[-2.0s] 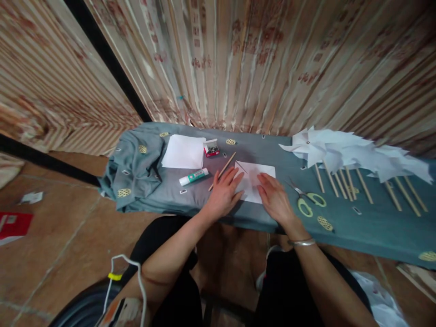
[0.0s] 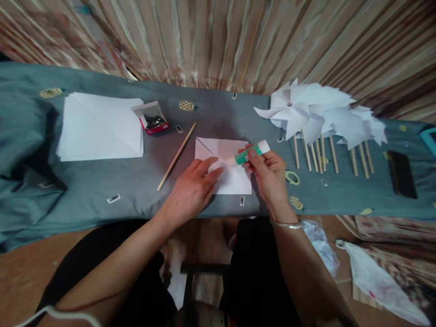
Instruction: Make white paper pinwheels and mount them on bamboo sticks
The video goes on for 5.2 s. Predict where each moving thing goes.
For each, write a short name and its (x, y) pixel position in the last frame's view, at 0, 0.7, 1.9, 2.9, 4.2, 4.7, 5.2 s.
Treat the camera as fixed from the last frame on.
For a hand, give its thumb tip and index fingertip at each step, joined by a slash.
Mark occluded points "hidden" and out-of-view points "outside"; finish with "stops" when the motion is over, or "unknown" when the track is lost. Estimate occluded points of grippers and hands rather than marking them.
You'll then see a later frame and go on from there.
green and white glue stick: (249, 153) (238, 154) (241, 153) (236, 153) (232, 157) stops
right hand: (248, 150)/(245, 151) (229, 157)/(232, 150) (228, 160)/(231, 156) (223, 161)/(226, 159) (221, 165)/(223, 159) (220, 166)/(221, 161) (222, 168)/(225, 163)

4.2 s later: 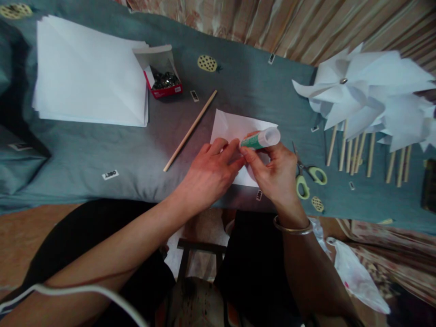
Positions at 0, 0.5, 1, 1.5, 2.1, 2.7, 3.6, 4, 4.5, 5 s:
green and white glue stick: (258, 141) (258, 142) (260, 144) (262, 145) (264, 144) (264, 141) (261, 139) (260, 140) (269, 142) (311, 146)
left hand: (237, 169)/(243, 158) (237, 169)/(243, 158) (236, 170)/(244, 158) (237, 170)/(244, 157) (236, 170)/(246, 157) (237, 171)/(245, 160) (238, 170)/(243, 161) (237, 169)/(242, 160) (237, 170)/(244, 161) (227, 165)/(242, 129)
right hand: (243, 149)/(245, 142) (242, 151)/(243, 144) (244, 153)/(246, 147) (246, 154)/(247, 147) (248, 152)/(249, 146) (249, 150)/(250, 142) (245, 148)/(246, 140) (243, 149)/(244, 143) (254, 150)/(254, 144) (310, 145)/(299, 140)

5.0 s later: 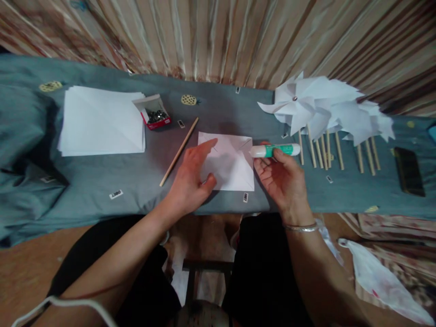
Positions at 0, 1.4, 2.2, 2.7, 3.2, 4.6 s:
green and white glue stick: (275, 151) (230, 170) (140, 168) stops
left hand: (212, 175)/(219, 145) (219, 185)/(219, 166) (138, 181)/(133, 161) (217, 193)/(223, 185) (213, 190)/(219, 187) (216, 196)/(227, 184)
right hand: (272, 150)/(265, 147) (230, 179)/(231, 171) (235, 192)/(231, 177) (234, 194)/(228, 180) (243, 191)/(240, 177) (233, 181)/(226, 177)

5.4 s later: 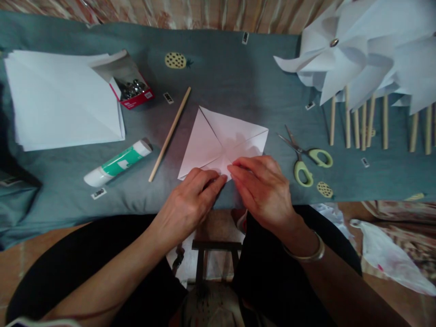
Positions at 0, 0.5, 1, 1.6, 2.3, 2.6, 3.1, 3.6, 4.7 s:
white paper square with diagonal cuts: (224, 152) (224, 151) (224, 151) (224, 152) (214, 164) (212, 168) stops
left hand: (219, 194)/(228, 179) (218, 192)/(228, 178) (219, 192)/(229, 178) (219, 191)/(228, 178) (181, 175)/(201, 167) (219, 213)/(223, 198) (209, 209)/(219, 198) (209, 211)/(221, 195) (213, 209)/(220, 195)
right hand: (235, 176)/(227, 169) (236, 175)/(224, 168) (235, 170)/(222, 161) (247, 164)/(228, 152) (263, 170)/(247, 163) (254, 187)/(239, 177) (246, 192)/(228, 184) (227, 184)/(222, 186) (226, 190)/(219, 190)

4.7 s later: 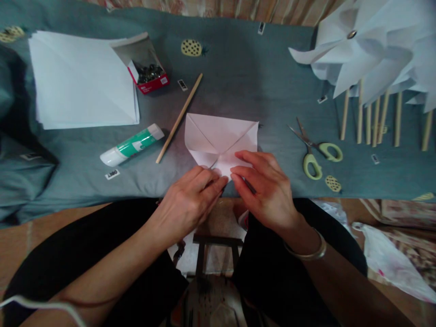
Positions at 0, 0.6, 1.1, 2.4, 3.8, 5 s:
white paper square with diagonal cuts: (221, 154) (220, 155) (221, 155) (225, 153) (242, 161) (241, 159)
left hand: (222, 194)/(230, 181) (222, 193)/(231, 182) (223, 193)/(231, 184) (202, 179)/(213, 168) (234, 196)/(243, 188) (235, 201)/(248, 189)
right hand: (236, 176)/(228, 176) (236, 173)/(219, 164) (230, 170)/(215, 162) (263, 138)/(257, 127) (276, 179)/(258, 172) (253, 170)/(246, 174)

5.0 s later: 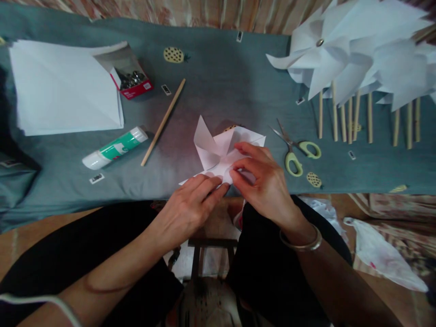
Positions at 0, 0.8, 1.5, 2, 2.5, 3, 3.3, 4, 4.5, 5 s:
right hand: (235, 170)/(229, 174) (235, 169)/(227, 170) (234, 169)/(227, 168) (234, 170)/(227, 170) (234, 170)/(227, 170) (232, 170)/(225, 171) (232, 170)/(223, 168) (233, 171)/(218, 166) (245, 167)/(224, 159) (245, 163)/(226, 154)

